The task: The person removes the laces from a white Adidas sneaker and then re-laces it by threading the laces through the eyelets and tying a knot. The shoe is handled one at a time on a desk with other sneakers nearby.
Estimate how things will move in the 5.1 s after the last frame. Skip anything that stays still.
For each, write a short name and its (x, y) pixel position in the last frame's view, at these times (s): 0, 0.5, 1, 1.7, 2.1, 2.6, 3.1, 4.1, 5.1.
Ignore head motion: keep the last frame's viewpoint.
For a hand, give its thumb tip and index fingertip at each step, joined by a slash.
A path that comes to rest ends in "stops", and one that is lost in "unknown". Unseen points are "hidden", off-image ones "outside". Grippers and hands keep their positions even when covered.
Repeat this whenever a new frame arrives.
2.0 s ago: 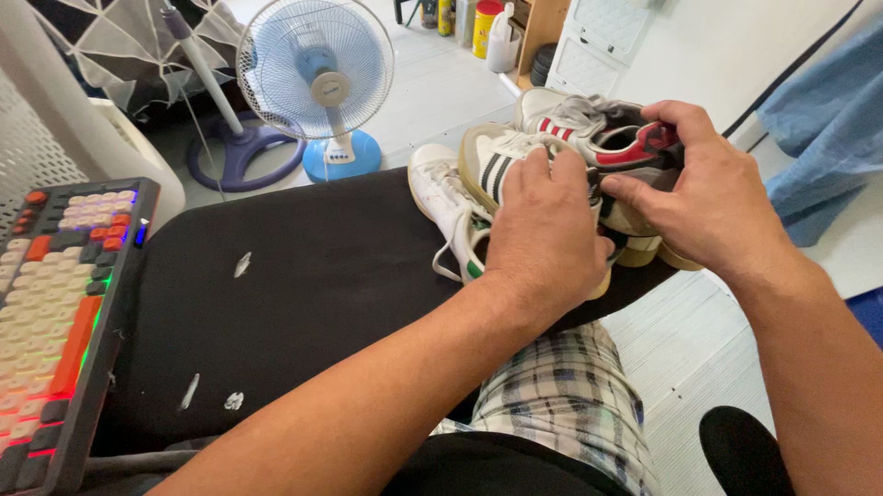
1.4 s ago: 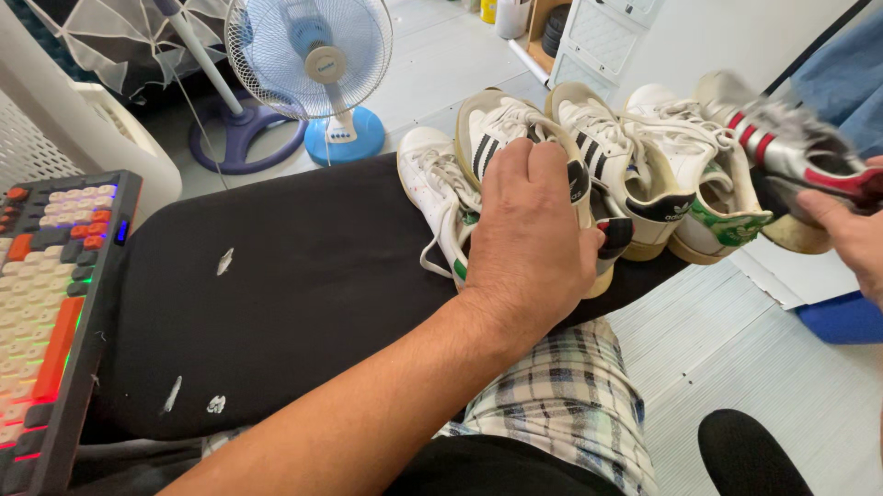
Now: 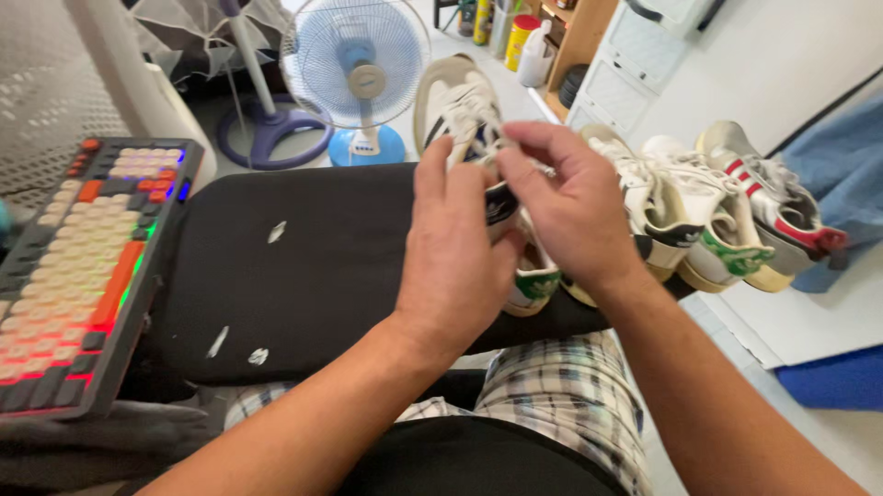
white sneaker with black stripes: (466, 138) (378, 207) (368, 217) (351, 226) (334, 245) (337, 264) (325, 273) (330, 271) (341, 278)
white shoelace: (472, 113) (384, 194) (371, 188) (348, 194) (343, 214) (339, 226) (345, 226) (300, 206) (335, 212)
left hand: (513, 230)/(486, 174) (420, 300)/(395, 246) (369, 229)/(342, 202) (318, 219)/(301, 205) (332, 247)/(333, 201) (319, 226)/(316, 228) (319, 257)/(318, 207) (205, 157)/(217, 159) (355, 235)/(338, 248)
right hand: (511, 160)/(506, 136) (407, 229)/(411, 211) (385, 219)/(399, 183) (391, 195)/(388, 190) (371, 226)/(367, 203) (360, 263)/(348, 235) (355, 233)/(352, 221) (337, 238)/(336, 226) (348, 242)/(339, 195)

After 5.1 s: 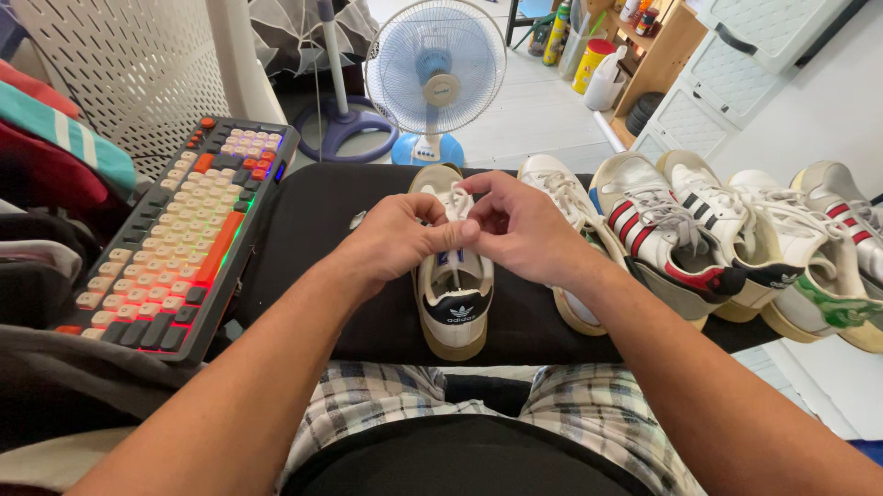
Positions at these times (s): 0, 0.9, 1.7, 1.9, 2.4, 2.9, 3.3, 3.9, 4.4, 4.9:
white shoelace: (457, 207) (449, 209) (449, 230) (465, 227) (478, 242) (480, 252) (482, 247) (471, 239) (461, 256) (453, 258)
left hand: (473, 229)/(451, 239) (406, 191)/(412, 200) (406, 226)/(407, 217) (462, 238)/(462, 234) (469, 242)/(477, 235) (471, 251)/(473, 241) (470, 247)/(466, 239) (475, 228)/(489, 202) (463, 250)/(449, 254) (466, 243)/(452, 233)
right hand: (462, 235)/(460, 193) (487, 197)/(488, 200) (514, 218)/(516, 191) (482, 240)/(481, 230) (482, 260)/(496, 251) (481, 253)/(486, 242) (488, 256)/(490, 246) (476, 255)/(483, 246) stops

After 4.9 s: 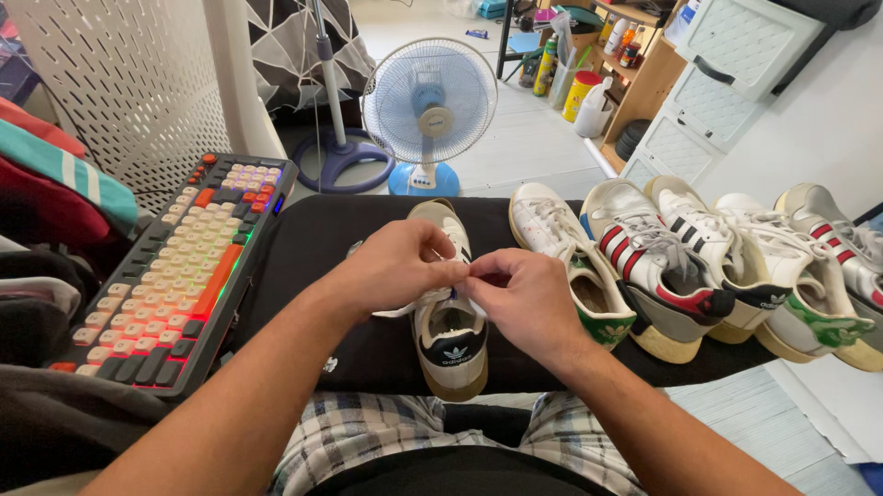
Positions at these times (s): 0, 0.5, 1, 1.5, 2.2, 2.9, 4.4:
white shoelace: (441, 287) (438, 276) (443, 279) (441, 282) (458, 271) (460, 275) (440, 254)
left hand: (454, 272)/(441, 262) (447, 247)/(447, 254) (445, 219)/(449, 233) (465, 258)/(460, 262) (465, 264)/(455, 263) (458, 273)/(462, 266) (404, 243)/(390, 234)
right hand: (463, 280)/(468, 273) (465, 281)/(471, 274) (466, 282)/(474, 277) (464, 280)/(471, 266) (464, 285)/(462, 271) (464, 281)/(465, 270) (517, 209)/(524, 218)

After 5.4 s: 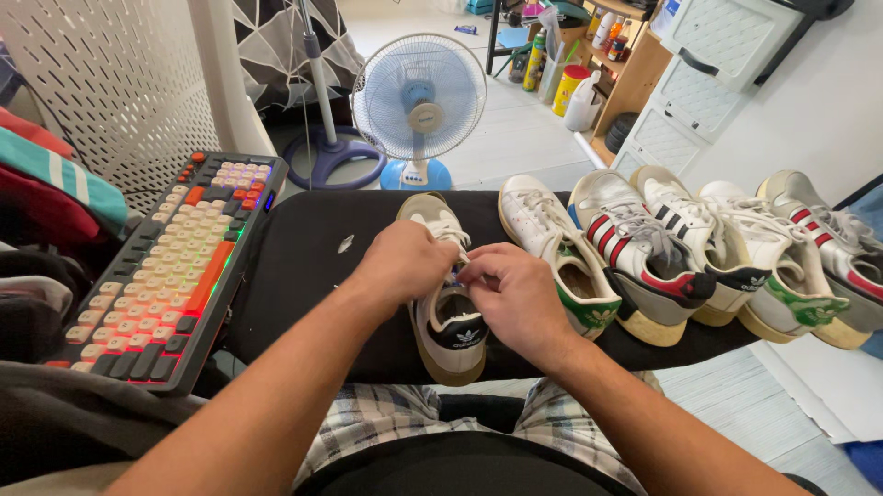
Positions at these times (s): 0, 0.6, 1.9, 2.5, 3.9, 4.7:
white shoelace: (454, 251) (442, 252) (443, 241) (439, 253) (428, 243) (429, 249)
left hand: (451, 250)/(436, 270) (433, 252)/(425, 229) (427, 235)/(434, 253) (433, 227)/(427, 257) (420, 254)/(400, 231) (404, 271)/(387, 239)
right hand: (470, 281)/(460, 276) (424, 279)/(445, 280) (424, 285)/(446, 294) (433, 286)/(447, 292) (452, 274)/(454, 240) (477, 258)/(481, 228)

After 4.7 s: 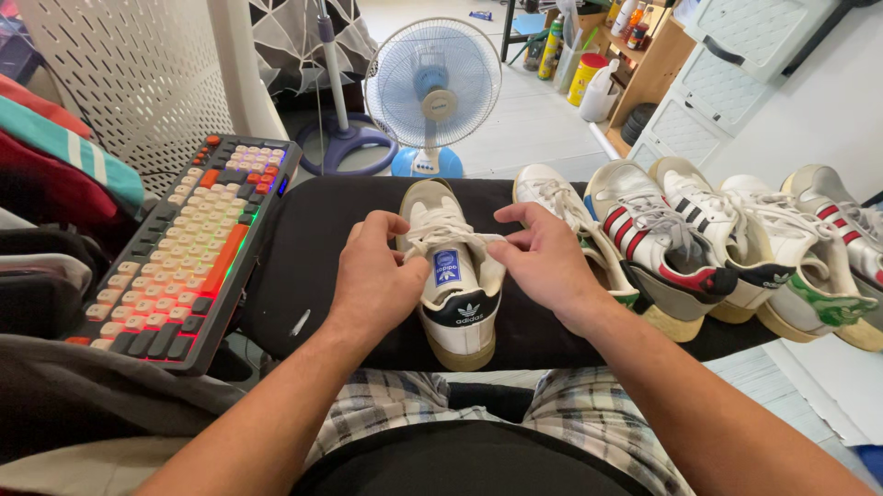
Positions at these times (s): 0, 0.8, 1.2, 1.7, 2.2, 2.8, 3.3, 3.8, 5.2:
white sneaker with black stripes: (450, 273) (455, 278) (456, 283) (457, 278) (455, 276) (463, 288) (472, 292) (466, 279) (493, 279)
white shoelace: (444, 237) (461, 230) (472, 234) (468, 239) (455, 237) (464, 230) (487, 218) (473, 214) (473, 182)
left hand: (419, 259)/(402, 226) (473, 238)/(457, 242) (472, 246)/(459, 243) (457, 246)/(456, 248) (445, 210)/(450, 228) (480, 248)/(456, 223) (499, 247)/(497, 240) (472, 196)/(473, 201) (493, 208)/(490, 209)
right hand: (492, 247)/(497, 217) (476, 239)/(467, 241) (479, 246)/(480, 238) (479, 256)/(478, 239) (471, 250)/(457, 237) (465, 206)/(466, 211) (487, 173)/(482, 172) (485, 211)/(481, 220) (496, 193)/(486, 170)

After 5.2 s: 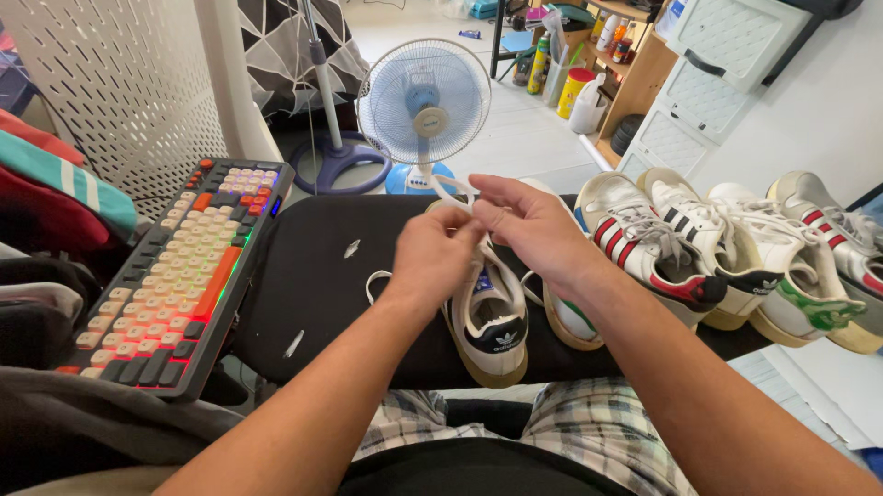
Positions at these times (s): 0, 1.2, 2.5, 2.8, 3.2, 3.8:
white sneaker with black stripes: (481, 295) (461, 289) (467, 292) (472, 294) (469, 292) (456, 292)
white shoelace: (458, 200) (436, 247) (461, 249) (465, 251) (451, 256) (434, 257)
left hand: (479, 225)/(477, 225) (259, 257)/(207, 268) (464, 263)/(465, 258) (463, 248)/(465, 253) (440, 232)/(443, 240) (399, 203)/(418, 234)
right hand: (481, 209)/(471, 187) (466, 260)/(468, 255) (485, 276)/(485, 265) (479, 290)/(485, 281) (477, 295)/(494, 282) (462, 288)/(470, 266)

